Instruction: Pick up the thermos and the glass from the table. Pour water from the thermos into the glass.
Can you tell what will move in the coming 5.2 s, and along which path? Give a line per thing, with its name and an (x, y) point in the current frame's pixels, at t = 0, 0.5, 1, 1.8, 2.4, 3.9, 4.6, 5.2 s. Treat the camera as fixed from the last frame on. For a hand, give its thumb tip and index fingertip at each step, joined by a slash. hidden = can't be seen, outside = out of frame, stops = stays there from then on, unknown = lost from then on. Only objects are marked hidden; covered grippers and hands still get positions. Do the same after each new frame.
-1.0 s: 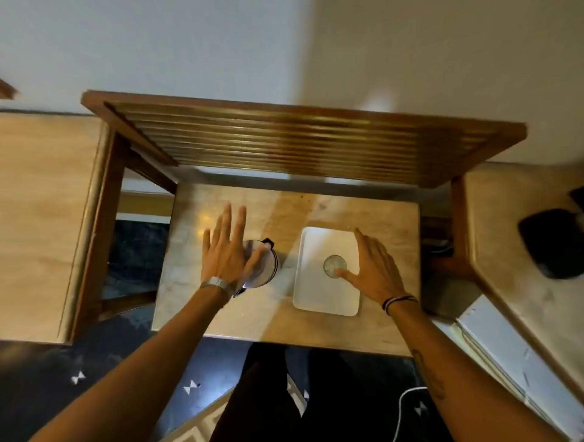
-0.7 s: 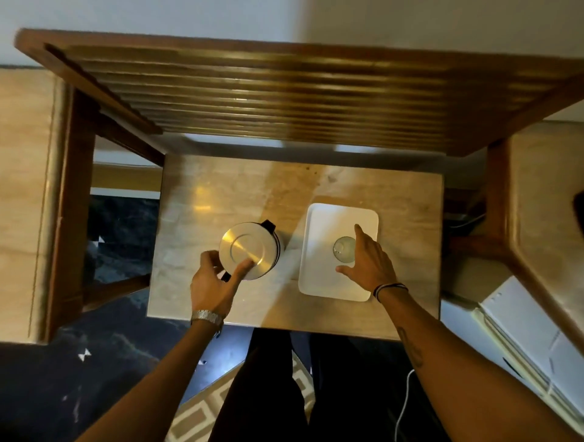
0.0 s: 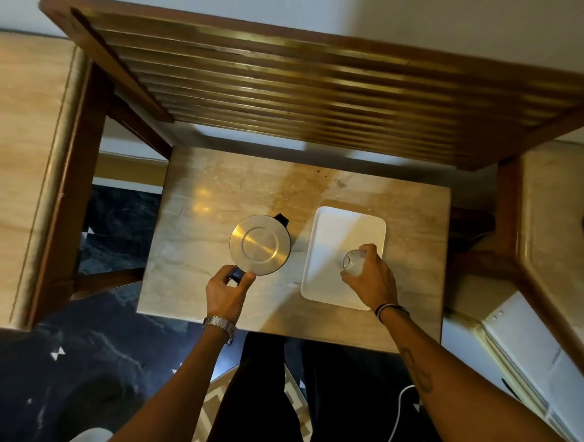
steel thermos with blue band: (260, 247) (278, 241) hidden hidden hidden hidden hidden hidden
clear drinking glass: (355, 262) (382, 251) hidden hidden hidden hidden hidden hidden
left hand: (252, 272)/(248, 280) (263, 211)/(258, 248) unknown
right hand: (339, 275)/(360, 253) (367, 260)/(394, 226) unknown

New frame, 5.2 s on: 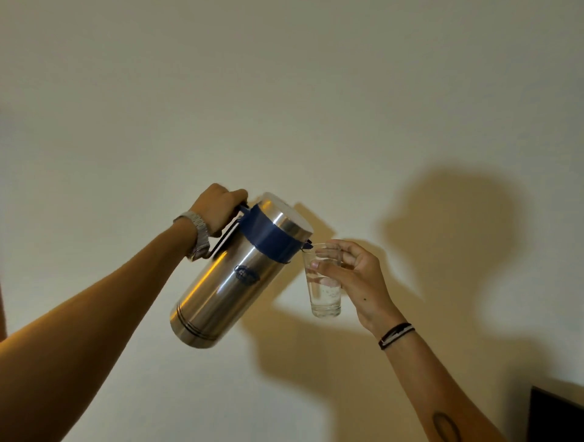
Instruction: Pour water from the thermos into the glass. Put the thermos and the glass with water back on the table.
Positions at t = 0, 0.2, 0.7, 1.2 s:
steel thermos with blue band: (240, 272) (241, 283) (238, 289) outside
clear drinking glass: (324, 280) (320, 270) (325, 261) outside
left hand: (235, 203)/(237, 211) (215, 219)/(208, 227) (200, 238)/(200, 246) outside
right hand: (314, 265)/(327, 246) (314, 253)/(326, 236) (319, 251)/(329, 235) outside

